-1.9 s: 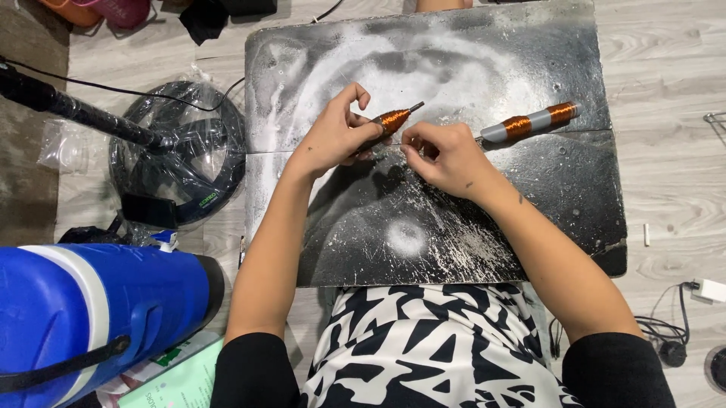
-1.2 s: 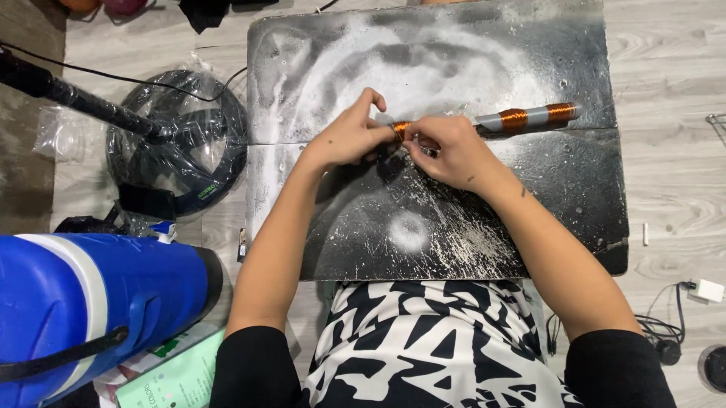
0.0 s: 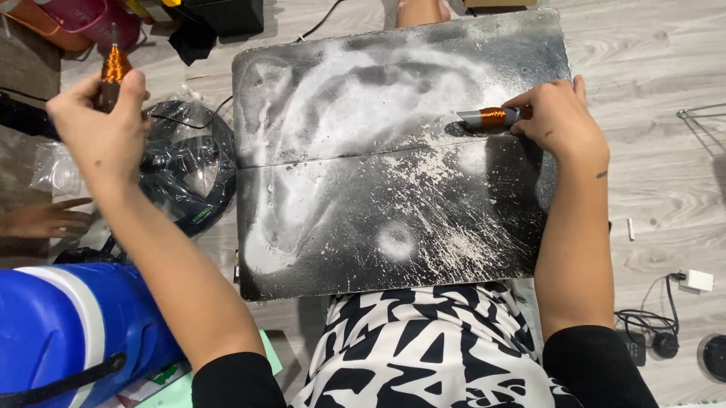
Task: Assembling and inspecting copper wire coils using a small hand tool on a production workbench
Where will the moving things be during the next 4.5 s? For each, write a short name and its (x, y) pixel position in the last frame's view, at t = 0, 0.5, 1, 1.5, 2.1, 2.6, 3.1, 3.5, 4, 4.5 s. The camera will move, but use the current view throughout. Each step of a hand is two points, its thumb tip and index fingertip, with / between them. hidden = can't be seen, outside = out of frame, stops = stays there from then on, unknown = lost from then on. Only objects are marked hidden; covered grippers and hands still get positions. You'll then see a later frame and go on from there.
pointed hand tool wound with copper wire: (111, 77) (299, 128) (361, 154) (364, 150) (368, 165) (365, 156) (371, 171) (381, 180) (361, 143) (383, 176)
gray pipe with two copper coils: (508, 116) (492, 122) stops
left hand: (143, 76)/(146, 90) (319, 147)/(314, 126) (362, 174)/(363, 141) (366, 167)/(351, 135) (364, 181)/(348, 143) (372, 170)/(355, 139) (365, 184)/(357, 145) (378, 192)/(375, 160) (359, 159)/(340, 127) (384, 190)/(374, 158)
right hand: (517, 126)/(505, 107) (379, 162)/(368, 132) (377, 152)/(372, 153) (380, 151)/(372, 149) (380, 152)/(371, 149) (378, 158)/(371, 156) (391, 156)/(381, 150) (395, 155)/(389, 151) (391, 158)/(386, 153) (391, 155)/(383, 154)

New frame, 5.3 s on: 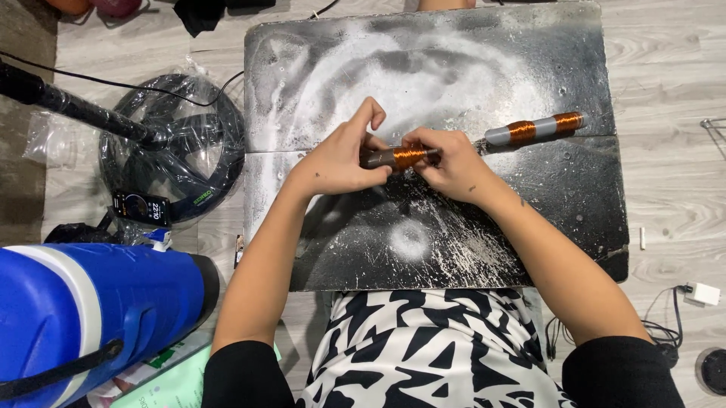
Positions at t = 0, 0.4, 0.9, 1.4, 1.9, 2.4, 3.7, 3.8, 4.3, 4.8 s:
pointed hand tool wound with copper wire: (395, 159) (409, 184) (390, 134) (396, 149) (406, 181) (395, 135) (405, 185) (407, 178) (397, 129) (395, 135)
left hand: (386, 173)/(377, 133) (404, 194)/(401, 154) (385, 148)/(368, 114) (388, 164)/(377, 124) (394, 188)/(396, 154) (391, 146)/(378, 117) (395, 191)/(395, 157) (398, 187)/(397, 156) (392, 138)/(377, 115) (391, 144)/(381, 114)

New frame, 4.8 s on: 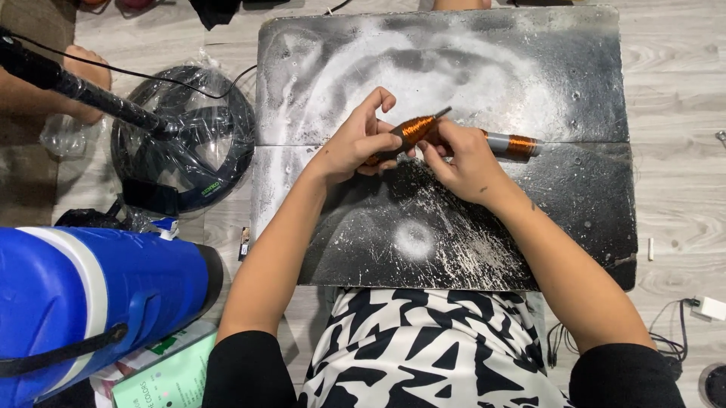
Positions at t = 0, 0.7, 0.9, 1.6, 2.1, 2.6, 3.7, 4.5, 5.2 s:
pointed hand tool wound with copper wire: (406, 134) (419, 178) (410, 152) (409, 126) (403, 125) (401, 121) (407, 132) (413, 130) (404, 122)
left hand: (402, 143)/(393, 112) (419, 187)/(408, 152) (416, 164)/(403, 131) (406, 125)/(415, 119) (399, 110)/(416, 113) (402, 112)/(415, 111) (412, 122)/(423, 115) (419, 128)/(423, 115) (412, 123)/(415, 116)

